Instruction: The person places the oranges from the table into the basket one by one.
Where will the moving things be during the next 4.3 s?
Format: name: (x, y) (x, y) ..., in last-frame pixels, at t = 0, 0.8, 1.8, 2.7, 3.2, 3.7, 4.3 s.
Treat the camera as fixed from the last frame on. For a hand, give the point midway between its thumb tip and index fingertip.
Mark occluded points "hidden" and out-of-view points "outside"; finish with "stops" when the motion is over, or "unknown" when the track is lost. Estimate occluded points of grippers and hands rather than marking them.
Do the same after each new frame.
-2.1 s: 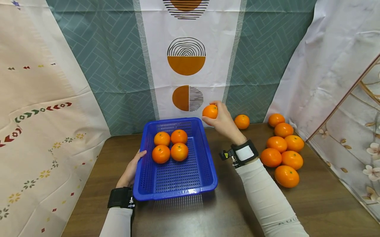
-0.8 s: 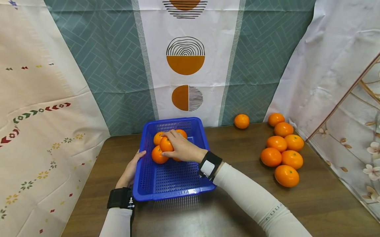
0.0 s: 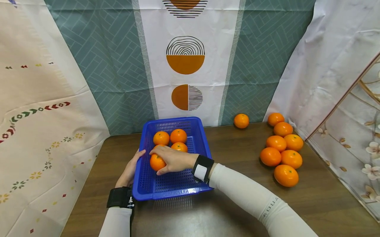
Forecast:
orange: (157, 162) (156, 171) (158, 173) (157, 173) (159, 171) stops
right hand: (151, 164) (150, 174) (153, 176) (152, 176) (147, 164) (158, 138) (194, 111)

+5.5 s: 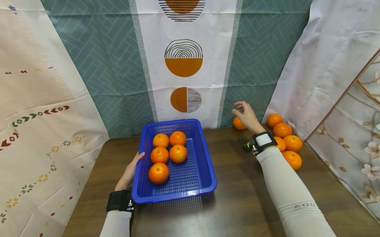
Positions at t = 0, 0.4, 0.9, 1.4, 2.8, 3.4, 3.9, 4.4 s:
right hand: (233, 107) (235, 108) (239, 112) (240, 115) (238, 117) (236, 120) (236, 120) (234, 118)

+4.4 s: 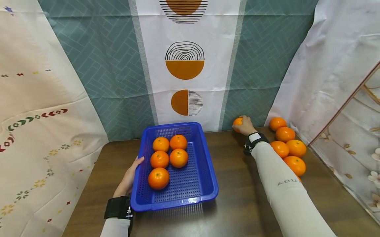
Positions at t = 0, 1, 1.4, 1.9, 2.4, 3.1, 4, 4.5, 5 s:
orange: (239, 124) (232, 118) (225, 116) (218, 116) (209, 117) (193, 124) (179, 141) (176, 153) (176, 164)
right hand: (236, 121) (228, 114) (220, 112) (213, 112) (204, 114) (186, 122) (172, 141) (169, 153) (171, 167)

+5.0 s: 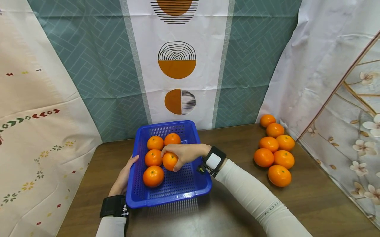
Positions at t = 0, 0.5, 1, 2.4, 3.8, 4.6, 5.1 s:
orange: (170, 161) (168, 166) (169, 169) (172, 173) stops
right hand: (166, 164) (164, 170) (165, 173) (167, 175) (185, 137) (211, 134) (255, 139)

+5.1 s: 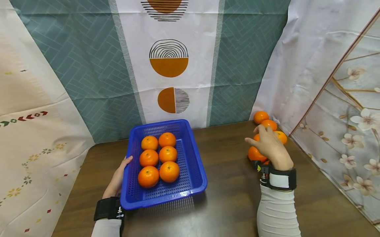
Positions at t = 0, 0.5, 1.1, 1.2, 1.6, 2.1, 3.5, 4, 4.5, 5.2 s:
orange: (272, 171) (272, 171) (272, 171) (272, 171) (271, 171) (271, 169) (253, 132) (241, 132) (234, 130) (224, 130)
right hand: (248, 136) (271, 158) (270, 162) (270, 163) (269, 166) (270, 163) (246, 131) (233, 130) (225, 128) (216, 130)

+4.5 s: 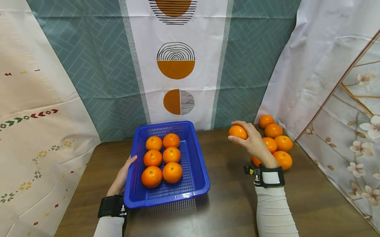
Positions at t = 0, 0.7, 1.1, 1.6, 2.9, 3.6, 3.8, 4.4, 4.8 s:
orange: (238, 134) (228, 133) (224, 128) (209, 125) (181, 130) (176, 133) (176, 134) (179, 141) (180, 144)
right hand: (230, 131) (220, 132) (216, 127) (203, 125) (176, 131) (171, 132) (171, 134) (175, 141) (176, 144)

